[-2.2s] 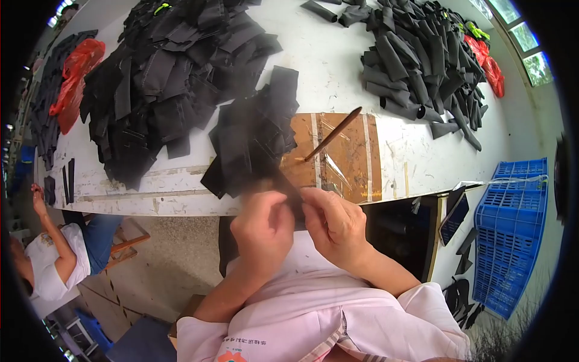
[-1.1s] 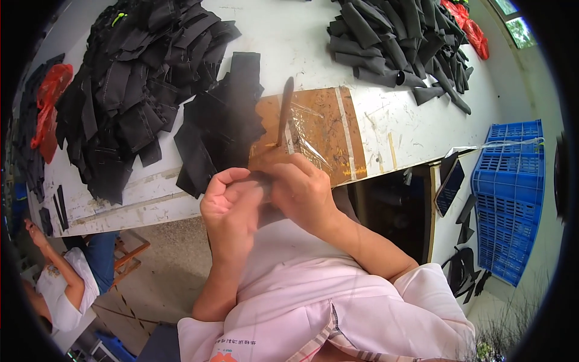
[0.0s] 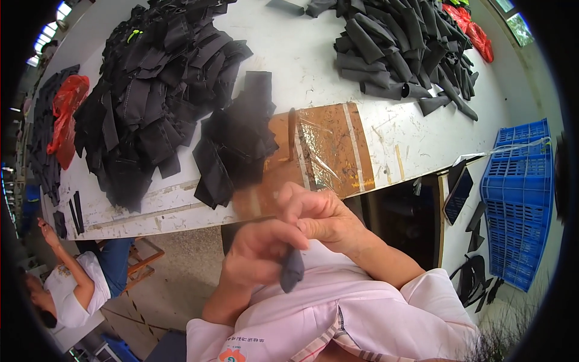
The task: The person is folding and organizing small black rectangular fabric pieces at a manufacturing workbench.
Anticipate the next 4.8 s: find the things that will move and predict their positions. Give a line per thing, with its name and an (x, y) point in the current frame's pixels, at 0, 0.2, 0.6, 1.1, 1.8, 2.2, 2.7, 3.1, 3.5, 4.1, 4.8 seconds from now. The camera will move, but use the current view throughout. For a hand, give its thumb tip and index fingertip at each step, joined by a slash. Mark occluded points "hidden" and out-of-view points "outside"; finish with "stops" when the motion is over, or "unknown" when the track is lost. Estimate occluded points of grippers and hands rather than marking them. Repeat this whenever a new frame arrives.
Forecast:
black fabric sleeve: (291, 268) (292, 235) (302, 204) (265, 191) (345, 125) (330, 111) (330, 127) (299, 139) (296, 148) (280, 137) (272, 138)
left hand: (277, 276)/(299, 241) (296, 263)/(302, 218) (280, 196)/(281, 182) (219, 153)/(274, 89) (312, 135)/(310, 92) (291, 116)/(297, 97) (292, 138)/(297, 128) (286, 150)/(278, 127) (281, 139)/(278, 125) (310, 149)/(300, 117) (218, 139)/(238, 128)
right hand: (295, 228)/(296, 232) (310, 218)/(310, 219) (304, 193)/(314, 185) (295, 109)/(311, 130) (313, 94)/(317, 112) (322, 121)/(320, 108) (322, 137)/(316, 124) (299, 130)/(299, 142) (300, 179)/(306, 129) (300, 154)/(304, 145) (291, 155)/(306, 150)

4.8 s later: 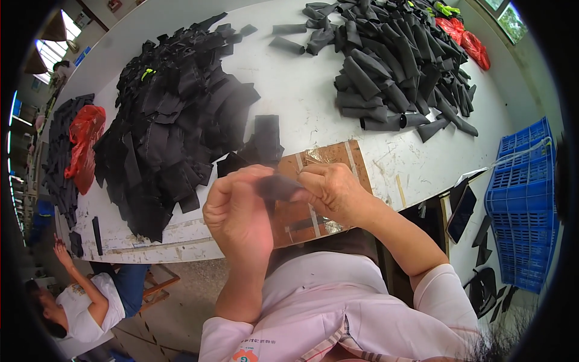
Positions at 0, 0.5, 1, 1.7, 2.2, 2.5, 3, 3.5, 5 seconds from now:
black fabric sleeve: (278, 187) (326, 122) hidden hidden hidden hidden hidden hidden hidden
black fabric sleeve: (267, 132) (267, 132) (255, 114) (307, 219) (315, 214) (314, 214) (310, 219) (295, 220) (307, 259)
left hand: (235, 195)/(250, 184) (253, 144)/(261, 142) (249, 114)/(242, 118) (259, 238)/(267, 216) (292, 243)/(291, 234) (288, 249)/(288, 234) (290, 244)/(289, 235) (290, 245)/(284, 244) (307, 277)/(300, 240)
right hand: (296, 197)/(309, 192) (318, 179)/(334, 179) (335, 196)/(333, 211) (306, 220)/(301, 224) (319, 212)/(312, 212) (320, 212)/(309, 209) (314, 219)/(305, 215) (296, 251)/(301, 241) (306, 250)/(309, 250)

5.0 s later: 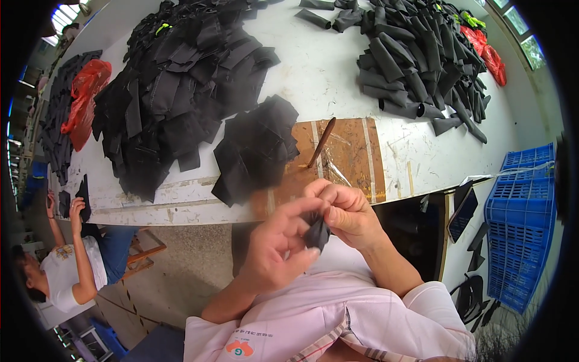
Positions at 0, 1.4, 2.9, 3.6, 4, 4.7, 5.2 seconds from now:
black fabric sleeve: (318, 232) (320, 143) (307, 141) hidden hidden hidden hidden
black fabric sleeve: hidden hidden hidden (265, 150) (285, 184) (298, 236) (291, 190)
left hand: (316, 251)/(313, 208) (324, 159)/(326, 130) (306, 132)/(311, 114) (257, 140)/(249, 137) (260, 208)/(258, 193) (282, 222)/(286, 214) (269, 218)/(262, 213)
right hand: (321, 219)/(322, 221) (316, 136)/(320, 150) (315, 167)/(331, 159) (340, 160)/(328, 177) (296, 192)/(284, 189) (303, 232)/(311, 223) (276, 237)/(287, 207)

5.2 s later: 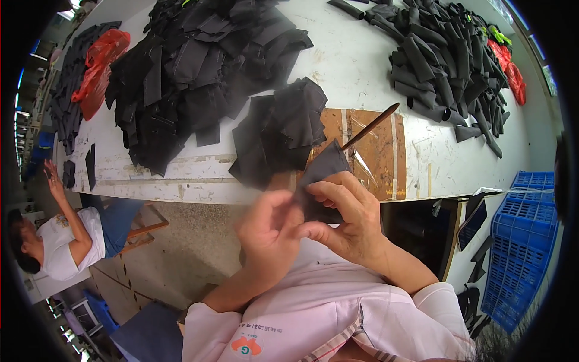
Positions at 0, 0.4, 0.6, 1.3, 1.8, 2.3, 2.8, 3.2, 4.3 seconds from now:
black fabric sleeve: (322, 176) (325, 164) (336, 183) (333, 170) (343, 176) (339, 191) (364, 217) (358, 189) (360, 208)
left hand: (294, 203)/(287, 198) (321, 189)/(317, 179) (332, 193)/(325, 177) (326, 178)/(322, 166) (327, 207)/(329, 179) (330, 187)/(323, 172) (349, 265)/(374, 196) (333, 190)/(338, 172) (346, 226)/(362, 179)
right hand: (301, 224)/(317, 193) (342, 189)/(339, 179) (352, 189)/(348, 179) (351, 182)/(348, 173) (349, 192)/(354, 188) (353, 195)/(351, 200) (373, 231)/(358, 210) (361, 195)/(372, 196) (377, 195)/(374, 201)

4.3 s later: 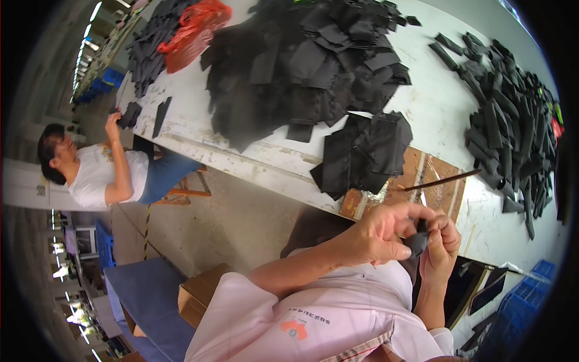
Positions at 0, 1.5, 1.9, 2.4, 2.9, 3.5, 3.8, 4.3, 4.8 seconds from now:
black fabric sleeve: (417, 240) (447, 168) (441, 163) (461, 173) (457, 158) (441, 156) (440, 177) (435, 157) (442, 158)
left hand: (403, 251)/(425, 215) (430, 154)/(447, 137) (429, 150)/(445, 134) (439, 156)/(449, 140) (436, 144)/(448, 137) (420, 152)/(437, 137) (423, 161)/(434, 140) (416, 141)/(433, 131) (430, 161)/(448, 148)
right hand: (434, 233)/(427, 237) (468, 159)/(454, 166) (463, 152)/(444, 159) (466, 171)/(449, 150) (473, 150)/(456, 163) (462, 149)/(446, 171) (456, 161)/(441, 175) (454, 152)/(443, 172) (458, 151)/(442, 171)

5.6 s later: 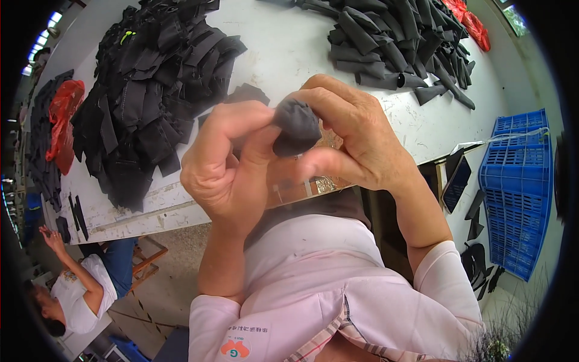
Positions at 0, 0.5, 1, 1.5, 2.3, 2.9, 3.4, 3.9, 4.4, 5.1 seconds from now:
black fabric sleeve: (295, 126) (274, 124) (275, 127) (292, 127) (298, 125) (298, 140) (272, 140) (255, 140) (283, 137) hidden
left hand: (276, 126)/(270, 114) (253, 129)/(256, 124) (297, 132)/(290, 107) (311, 134)/(308, 122) (309, 133)/(302, 123) (311, 141)/(303, 122) (238, 137)/(248, 123) (211, 129)/(221, 124) (271, 122)/(270, 108) (353, 351)/(324, 346)
right hand: (297, 153)/(302, 119) (297, 150)/(309, 138) (293, 150)/(299, 135) (286, 152)/(288, 141) (290, 155)/(297, 149) (289, 162)/(302, 153) (293, 164)/(311, 148) (289, 165)/(315, 151) (288, 167)/(313, 153) (336, 80)/(327, 95)

